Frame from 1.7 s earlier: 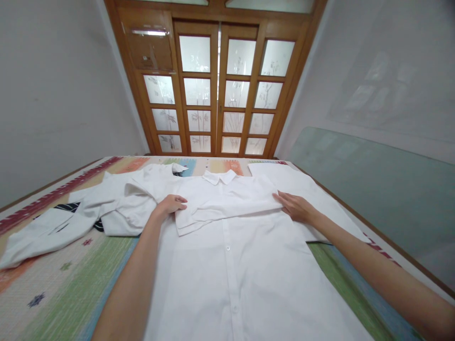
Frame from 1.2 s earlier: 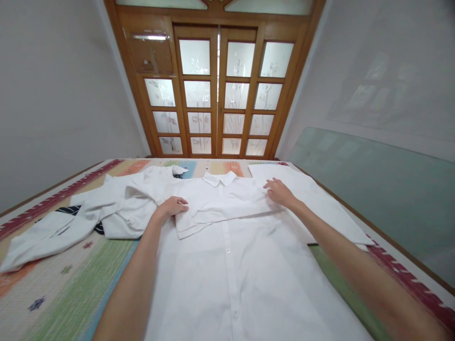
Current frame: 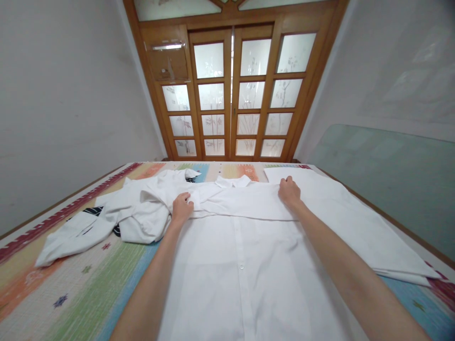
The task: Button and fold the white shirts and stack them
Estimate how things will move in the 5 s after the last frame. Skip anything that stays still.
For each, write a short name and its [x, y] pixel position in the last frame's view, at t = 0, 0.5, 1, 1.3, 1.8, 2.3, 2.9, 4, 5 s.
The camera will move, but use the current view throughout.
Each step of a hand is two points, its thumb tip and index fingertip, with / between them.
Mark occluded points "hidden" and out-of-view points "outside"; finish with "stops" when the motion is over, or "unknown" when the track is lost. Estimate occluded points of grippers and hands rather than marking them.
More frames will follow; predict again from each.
left hand: [189, 202]/[192, 195] [193, 205]/[197, 204] [203, 206]/[197, 199] [202, 206]/[199, 199] [198, 204]/[200, 202] [198, 205]/[201, 204] [199, 205]/[202, 204] [199, 206]/[202, 203] [212, 210]/[211, 199]
right hand: [283, 187]/[280, 181] [262, 197]/[267, 190] [273, 196]/[277, 190] [289, 195]/[289, 191] [294, 223]/[284, 201] [308, 219]/[303, 216] [303, 214]/[303, 212] [303, 210]/[300, 205] [270, 203]/[270, 194]

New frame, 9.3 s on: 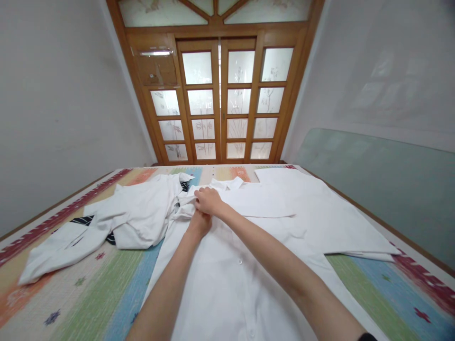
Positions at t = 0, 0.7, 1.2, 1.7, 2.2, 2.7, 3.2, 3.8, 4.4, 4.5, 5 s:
left hand: [208, 214]/[217, 206] [201, 208]/[211, 193] [195, 209]/[203, 193] [189, 212]/[195, 193] [183, 208]/[187, 194] [193, 215]/[199, 205] [201, 201]/[208, 198] [186, 190]/[188, 189] [191, 194]/[191, 193] [190, 192]/[189, 192] [187, 193]/[189, 189]
right hand: [197, 201]/[196, 197] [244, 173]/[241, 172] [244, 204]/[239, 187] [241, 205]/[237, 201] [279, 196]/[283, 191] [273, 200]/[269, 196] [273, 203]/[268, 196] [282, 204]/[275, 195] [286, 204]/[283, 191] [286, 204]/[283, 191] [285, 201]/[286, 187]

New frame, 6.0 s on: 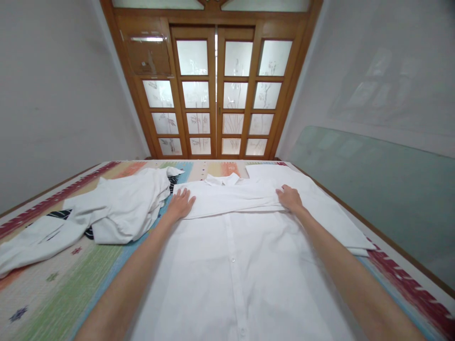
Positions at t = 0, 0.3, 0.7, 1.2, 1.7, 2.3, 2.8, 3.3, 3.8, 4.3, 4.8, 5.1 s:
left hand: [193, 198]/[190, 192] [183, 195]/[183, 190] [181, 188]/[182, 189] [177, 181]/[177, 185] [178, 188]/[175, 186] [174, 194]/[172, 195] [174, 192]/[172, 193] [171, 218]/[173, 218] [163, 217]/[165, 217] stops
right hand: [278, 189]/[281, 189] [278, 192]/[282, 193] [280, 192]/[281, 193] [278, 191]/[281, 191] [274, 195]/[275, 194] [274, 196]/[273, 196] [273, 196]/[273, 197] [272, 196]/[275, 192] [271, 200]/[273, 197] [275, 202]/[279, 195] [279, 203]/[281, 195] [279, 204]/[282, 198]

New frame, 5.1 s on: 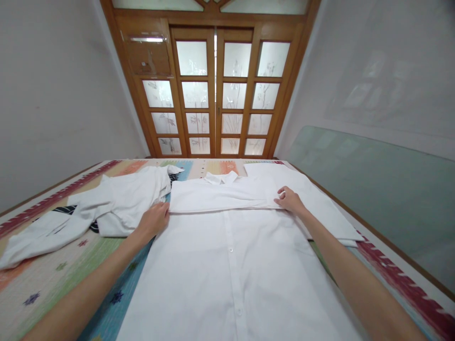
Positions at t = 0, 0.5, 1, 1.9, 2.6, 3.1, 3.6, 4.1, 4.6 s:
left hand: [166, 212]/[168, 213] [190, 189]/[189, 185] [185, 193]/[183, 187] [186, 191]/[181, 186] [205, 196]/[202, 189] [203, 196]/[199, 189] [201, 195]/[194, 188] stops
right hand: [275, 200]/[278, 194] [253, 193]/[252, 187] [250, 198]/[251, 191] [257, 196]/[259, 188] [222, 197]/[222, 191] [250, 194]/[250, 188] [255, 192]/[260, 185] stops

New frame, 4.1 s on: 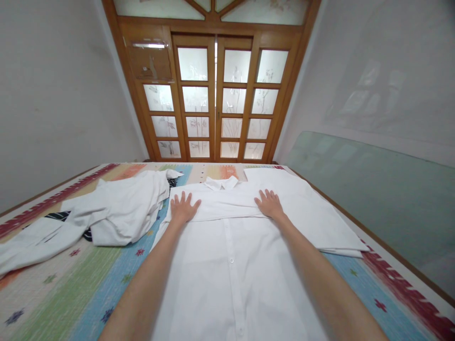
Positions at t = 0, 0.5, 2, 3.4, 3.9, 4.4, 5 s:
white button-up collared shirt: [232, 260] [232, 260] [232, 260] hidden [232, 258] [232, 254] [228, 224]
left hand: [200, 201]/[190, 194] [199, 203]/[190, 195] [201, 259]/[203, 239] unknown
right hand: [256, 199]/[260, 192] [255, 202]/[258, 193] [259, 260]/[258, 234] [278, 327]/[257, 294] [314, 310]/[292, 308] unknown

